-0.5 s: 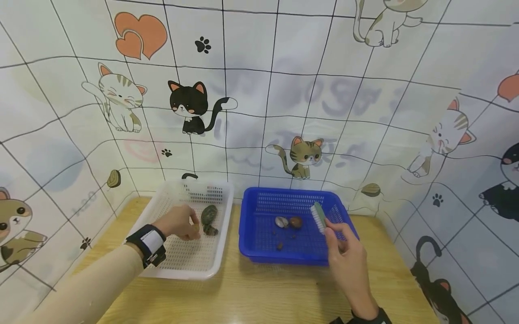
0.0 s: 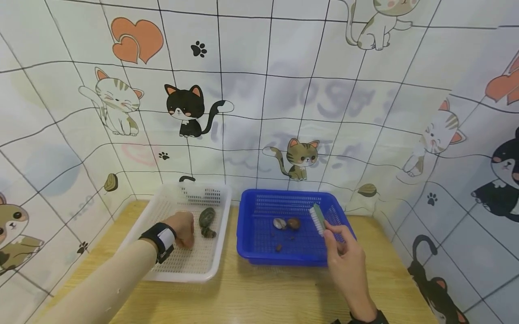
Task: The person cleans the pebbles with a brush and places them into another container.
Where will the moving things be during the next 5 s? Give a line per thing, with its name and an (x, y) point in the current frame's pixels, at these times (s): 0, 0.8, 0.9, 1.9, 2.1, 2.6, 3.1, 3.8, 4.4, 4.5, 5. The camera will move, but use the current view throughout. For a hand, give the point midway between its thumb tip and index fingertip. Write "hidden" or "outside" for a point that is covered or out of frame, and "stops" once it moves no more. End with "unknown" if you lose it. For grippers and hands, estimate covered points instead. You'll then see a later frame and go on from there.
green scrub brush: (318, 219) (314, 215) (314, 216) (329, 212) (329, 211) (330, 212) (330, 211) (328, 211) (315, 214) (312, 213) (296, 213)
reddish-brown round pebble: (294, 223) (294, 223) (294, 223) hidden hidden hidden hidden (294, 212) (281, 206) (278, 205) (272, 208)
left hand: (189, 243) (244, 206) (251, 206) (302, 227) (300, 232) (297, 234) (294, 233) (302, 218) (287, 206) (283, 205) (278, 205)
right hand: (329, 231) (322, 225) (323, 225) (337, 220) (338, 220) (337, 220) (338, 220) (337, 220) (325, 223) (322, 224) (306, 223)

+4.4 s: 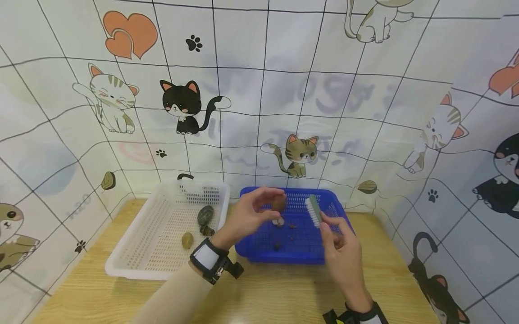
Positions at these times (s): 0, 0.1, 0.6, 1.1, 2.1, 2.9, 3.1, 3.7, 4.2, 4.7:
green scrub brush: (314, 212) (311, 211) (294, 211) (282, 211) (282, 213) (273, 216) (282, 212) (279, 213) (273, 216) (273, 217)
reddish-brown round pebble: (279, 203) (276, 203) (270, 205) (268, 211) (269, 214) (270, 215) (270, 215) (270, 218) hidden hidden
left hand: (285, 204) (281, 203) (276, 203) (275, 207) (273, 212) (272, 213) (274, 214) (274, 214) (270, 212) (270, 212)
right hand: (324, 221) (321, 222) (304, 221) (291, 221) (289, 224) (283, 228) (289, 224) (287, 225) (282, 228) (282, 230)

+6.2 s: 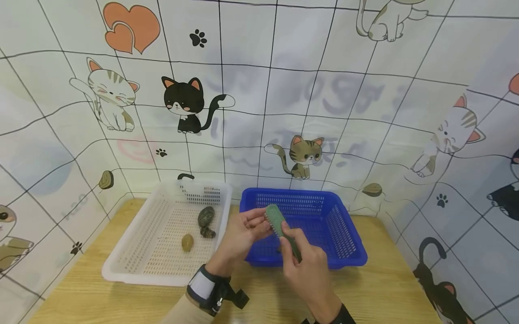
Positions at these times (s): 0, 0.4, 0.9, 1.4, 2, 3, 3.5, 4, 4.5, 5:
green scrub brush: (276, 221) (286, 217) (280, 219) (273, 223) (289, 216) (283, 219) (286, 218) (287, 218) (299, 211) (299, 211)
reddish-brown round pebble: hidden (272, 219) (273, 224) (272, 220) (271, 215) (267, 217) (270, 215) (271, 217) (264, 213) (260, 212)
left hand: (275, 217) (275, 215) (278, 220) (273, 214) (273, 212) (271, 216) (273, 218) (275, 217) (267, 213) (264, 207)
right hand: (285, 235) (294, 230) (289, 232) (283, 237) (297, 229) (292, 231) (294, 230) (296, 227) (308, 222) (309, 222)

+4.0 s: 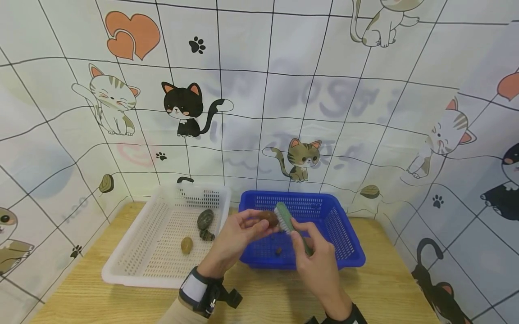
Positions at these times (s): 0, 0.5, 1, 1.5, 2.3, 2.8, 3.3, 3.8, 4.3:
green scrub brush: (285, 219) (296, 212) (297, 213) (294, 214) (294, 214) (277, 220) stops
reddish-brown round pebble: (269, 219) (262, 214) (258, 214) (256, 214) (260, 213) (264, 217) stops
left hand: (273, 219) (265, 215) (262, 209) (260, 210) (263, 214) (270, 218) (272, 220) (274, 222) (271, 219)
right hand: (294, 229) (305, 223) (307, 223) (303, 224) (303, 224) (286, 230) stops

